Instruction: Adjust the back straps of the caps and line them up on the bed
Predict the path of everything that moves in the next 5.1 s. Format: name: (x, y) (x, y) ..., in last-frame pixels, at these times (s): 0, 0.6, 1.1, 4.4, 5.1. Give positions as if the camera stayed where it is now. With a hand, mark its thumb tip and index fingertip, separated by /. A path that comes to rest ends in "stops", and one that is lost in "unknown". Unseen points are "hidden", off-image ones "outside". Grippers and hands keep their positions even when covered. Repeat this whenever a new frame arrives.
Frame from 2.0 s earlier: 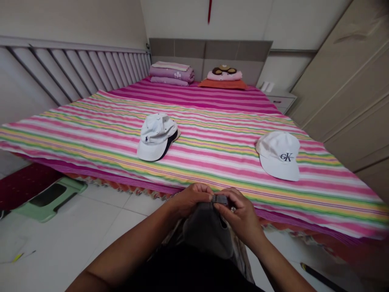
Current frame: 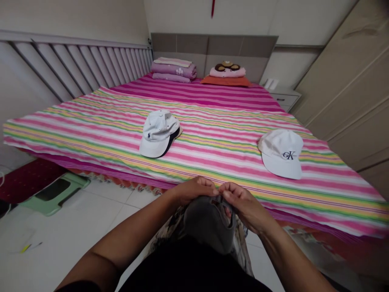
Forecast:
gray cap with white lettering: (208, 224) (216, 225) (217, 221) (233, 173) (222, 173)
left hand: (220, 193)/(216, 198) (218, 189)/(217, 196) (216, 191)/(216, 195) (223, 166)/(232, 171) (209, 154)/(221, 154)
right hand: (220, 194)/(220, 192) (219, 197)/(220, 192) (221, 189)/(221, 184) (257, 167)/(257, 162) (251, 165)/(250, 163)

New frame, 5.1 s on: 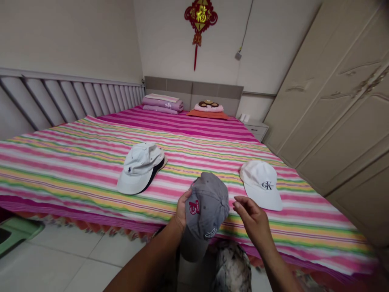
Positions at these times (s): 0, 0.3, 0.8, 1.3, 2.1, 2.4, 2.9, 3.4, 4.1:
gray cap with white lettering: (207, 213) (209, 213) (232, 178) (230, 178) (231, 179) (229, 180) (225, 182) stops
white cap with polo logo: (140, 167) (140, 167) (140, 167) (140, 167) (140, 167) (140, 167) (140, 167) (144, 164) (192, 224)
left hand: (193, 190)/(205, 189) (199, 189)/(210, 187) (218, 164)/(222, 163) (218, 169)/(216, 165) (218, 186)/(216, 180) (217, 190)/(216, 182) (203, 192)/(203, 183) (140, 164)/(139, 161) (179, 223)/(176, 227)
right hand: (234, 203)/(233, 199) (228, 201)/(227, 199) (243, 161)/(245, 162) (232, 159)/(236, 159) (243, 200)/(244, 199) (239, 199)/(241, 197) (234, 210)/(236, 220) (213, 237)/(219, 248) (210, 203)/(199, 198)

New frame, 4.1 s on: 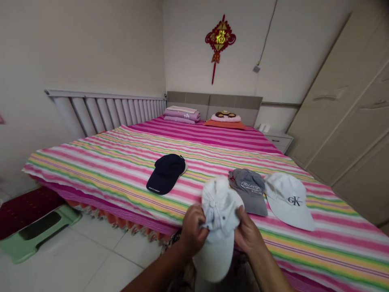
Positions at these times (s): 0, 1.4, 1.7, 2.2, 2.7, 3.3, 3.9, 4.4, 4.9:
white cap with polo logo: (218, 225) (231, 267) (231, 272) (230, 274) (227, 280) (226, 280) (225, 266) (221, 272) (217, 273)
left hand: (204, 223)/(203, 226) (213, 223)/(217, 221) (217, 221)/(220, 221) (225, 222)/(225, 226) (233, 232)/(230, 232) (233, 238)/(230, 227) (215, 211)/(214, 209) (218, 214)/(221, 214) (217, 217)/(218, 215)
right hand: (235, 207)/(223, 202) (279, 257)/(265, 256) (272, 260)/(268, 260) (283, 254)/(266, 248) (246, 248)/(245, 239) (236, 235)/(235, 229) (269, 225)/(265, 229) (244, 226)/(248, 239) (232, 224)/(237, 238)

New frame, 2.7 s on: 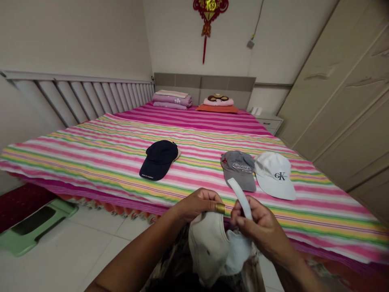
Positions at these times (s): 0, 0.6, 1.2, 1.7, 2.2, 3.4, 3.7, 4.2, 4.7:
white cap with polo logo: (218, 246) (216, 247) (215, 235) (212, 240) (209, 242) (209, 239) (209, 242) (213, 242) (212, 244)
left hand: (223, 206)/(221, 207) (223, 212)/(220, 202) (206, 190)/(205, 188) (209, 192)/(212, 192) (208, 195)/(210, 193) (213, 203)/(214, 199) (209, 201)/(212, 201) (206, 193)/(204, 198) (214, 210)/(214, 209)
right hand: (234, 218)/(234, 211) (225, 209)/(225, 204) (256, 197)/(252, 201) (233, 200)/(237, 211) (222, 200)/(227, 211) (215, 205)/(219, 204) (212, 209)/(211, 201) (218, 208)/(220, 211) (214, 213)/(216, 208)

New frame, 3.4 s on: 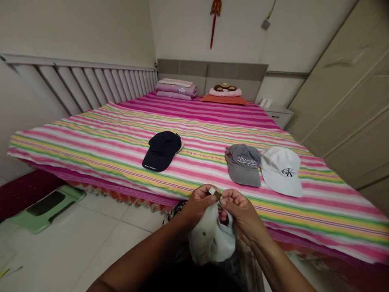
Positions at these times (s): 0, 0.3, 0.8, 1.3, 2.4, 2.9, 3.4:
white cap with polo logo: (211, 233) (211, 235) (215, 235) (214, 237) (221, 241) (224, 245) (225, 242)
left hand: (217, 197)/(218, 193) (212, 195)/(216, 195) (209, 187)/(207, 192) (217, 204)/(217, 203) (218, 202)/(216, 209) (221, 207)/(220, 212) (220, 205)/(217, 208)
right hand: (219, 200)/(223, 198) (215, 203)/(214, 195) (221, 203)/(223, 205) (217, 207)/(219, 201) (235, 206)/(235, 217) (232, 207)/(233, 218) (234, 204)/(234, 215)

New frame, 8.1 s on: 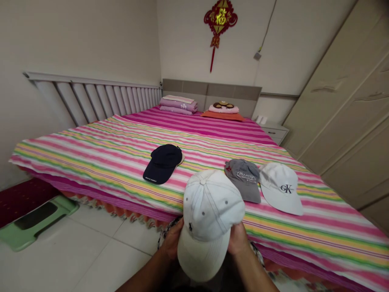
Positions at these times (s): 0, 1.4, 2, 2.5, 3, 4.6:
white cap with polo logo: (210, 221) (212, 166) (212, 169) (212, 171) (212, 171) hidden
navy blue cap: (163, 163) (163, 163) (163, 163) (163, 163) (163, 163) (200, 170)
left hand: (187, 221)/(195, 221) (202, 170)/(203, 170) (208, 179)/(201, 174) (203, 189)/(199, 183) (155, 181)/(153, 181) (187, 206)/(186, 196)

